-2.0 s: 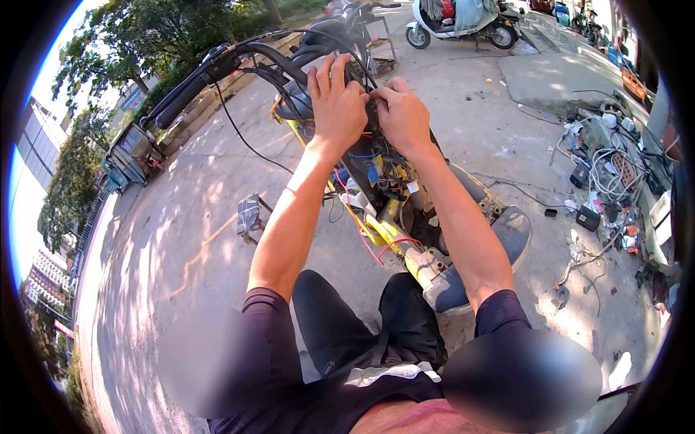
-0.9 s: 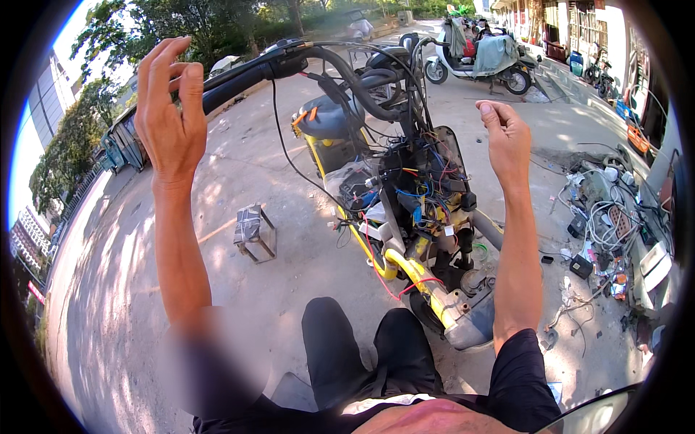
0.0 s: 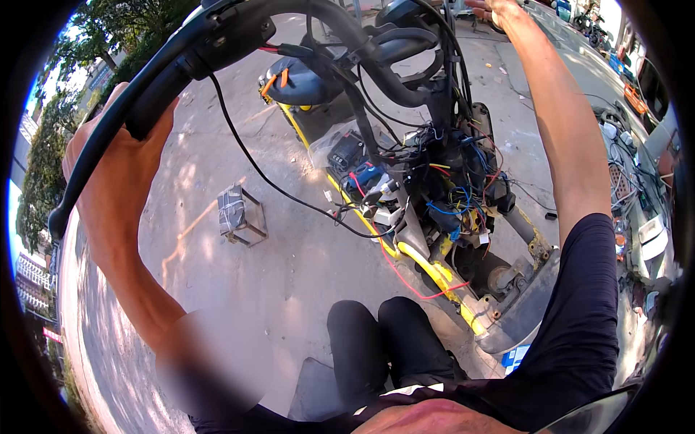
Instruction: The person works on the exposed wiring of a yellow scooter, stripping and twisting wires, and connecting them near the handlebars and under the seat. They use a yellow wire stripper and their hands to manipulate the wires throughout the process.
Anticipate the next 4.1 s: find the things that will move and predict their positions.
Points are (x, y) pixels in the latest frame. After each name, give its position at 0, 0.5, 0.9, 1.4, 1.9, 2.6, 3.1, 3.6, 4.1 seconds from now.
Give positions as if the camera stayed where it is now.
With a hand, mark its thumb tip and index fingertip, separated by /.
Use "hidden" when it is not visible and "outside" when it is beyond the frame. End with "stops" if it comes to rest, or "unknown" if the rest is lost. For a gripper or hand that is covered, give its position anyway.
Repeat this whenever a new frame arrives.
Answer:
black scooter handlebar: (396, 71) (448, 74) (476, 73) (502, 66) (480, 60) (442, 98) (418, 98) (413, 97) hidden
left hand: (190, 108)/(161, 104) (194, 169)/(172, 152) (206, 148)/(192, 159) (220, 136)/(199, 163) (214, 145)/(197, 170) (195, 190)/(192, 165) (206, 224)/(180, 212) (204, 207)/(184, 193) (191, 304)/(174, 289)
right hand: outside outside (438, 7)/(455, 20) (467, 21)/(489, 24) (460, 17)/(488, 18) (435, 20)/(456, 25) (420, 5)/(440, 10) outside unknown

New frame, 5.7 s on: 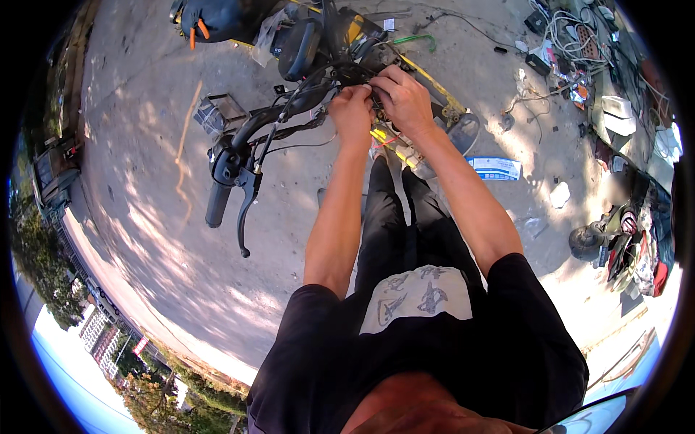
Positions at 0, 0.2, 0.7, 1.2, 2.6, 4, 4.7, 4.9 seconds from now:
left hand: (364, 85)/(366, 90) (365, 91)/(364, 93) (365, 91)/(361, 86) (366, 95)/(365, 91) (363, 90)/(366, 90) (362, 85)/(364, 92) (354, 92)/(356, 96) (359, 114)/(360, 117)
right hand: (377, 89)/(374, 84) (378, 90)/(374, 86) (379, 91)/(375, 85) (376, 91)/(373, 86) (378, 92)/(375, 87) (374, 94)/(374, 88) (400, 111)/(399, 104) (390, 117)/(393, 110)

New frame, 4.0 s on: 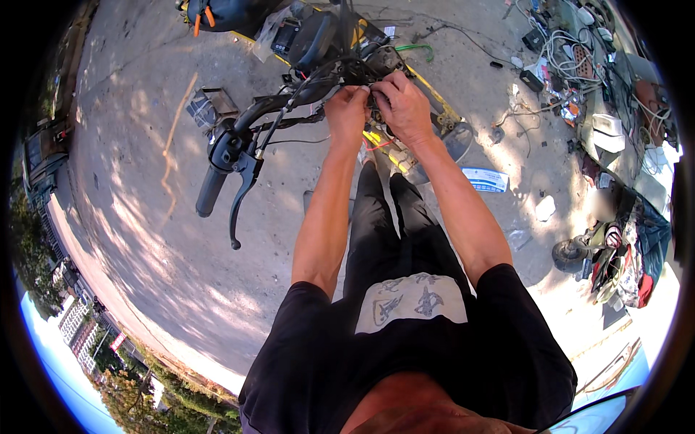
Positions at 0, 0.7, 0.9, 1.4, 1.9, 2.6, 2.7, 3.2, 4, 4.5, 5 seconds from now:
bundle of multicolored scooter wires: (370, 89) (379, 99) (374, 101) (381, 99) (394, 106) stops
left hand: (365, 86)/(366, 93) (356, 92)/(357, 96) (359, 114)/(359, 117) (378, 131)/(378, 132) (395, 122)/(395, 119) (400, 117)/(396, 116) (398, 118)/(393, 117) stops
right hand: (376, 95)/(376, 89) (398, 114)/(397, 107) (389, 120)/(392, 113) (393, 104)/(392, 101) (405, 103)/(403, 105) (401, 102)/(399, 106) (399, 102)/(399, 105) (404, 102)/(404, 105) stops

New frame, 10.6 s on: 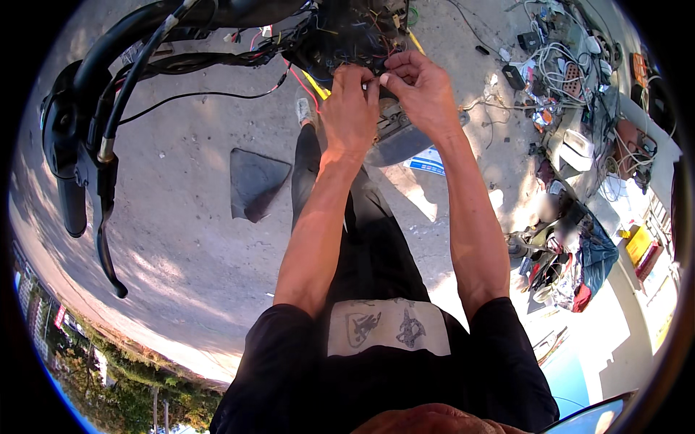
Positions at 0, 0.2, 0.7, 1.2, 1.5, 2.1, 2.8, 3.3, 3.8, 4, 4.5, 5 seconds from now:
bundle of multicolored scooter wires: (377, 67) (374, 68) (375, 65) (360, 67) (359, 31) stops
red wire: (305, 87) (305, 87) (305, 87) (305, 87) (319, 107) (304, 92) (290, 72) (317, 89) (312, 91) (313, 90) (315, 96) (319, 95)
left hand: (373, 83)/(366, 78) (370, 83)/(365, 78) (375, 81)/(375, 83) (343, 93)/(335, 80) (240, 85)/(234, 71) (214, 51)/(216, 55) (252, 68)/(273, 67) (302, 68)/(312, 61) (315, 44)/(320, 44) (312, 45)/(314, 46) (314, 57)/(303, 51) (311, 59)/(308, 55)
right hand: (385, 77)/(388, 67) (383, 77)/(385, 67) (389, 76)/(391, 67) (383, 87)/(387, 70) (340, 123)/(340, 112) (318, 102)/(311, 101) (312, 47)/(300, 49) (340, 66)/(333, 62) (318, 66)/(318, 61) (312, 68)/(313, 64) (321, 55)/(330, 64) (331, 49)/(328, 57)

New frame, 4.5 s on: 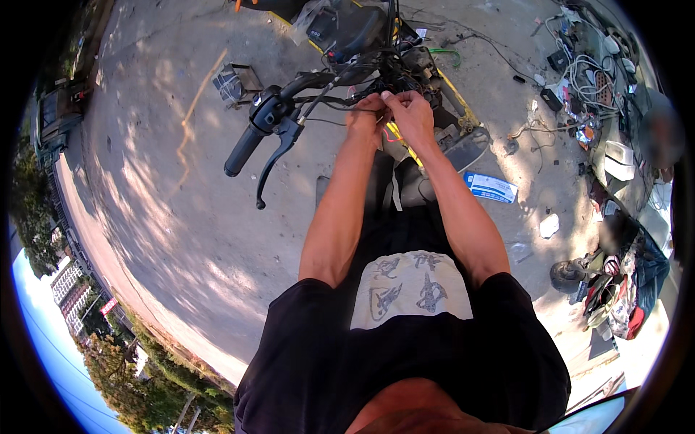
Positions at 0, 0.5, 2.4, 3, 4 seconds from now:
black scooter handlebar: (356, 63) (356, 63) (363, 54) (379, 57) (377, 53)
red wire: (386, 128) (389, 128) hidden (309, 118) (309, 118)
left hand: (382, 100)/(374, 96) (380, 101)/(378, 98) (298, 152)/(303, 144) (298, 154)/(311, 154) (308, 153)/(320, 157)
right hand: (385, 98)/(392, 104) (391, 94)/(391, 100) (281, 185)/(322, 174) (336, 154)/(331, 135) unknown

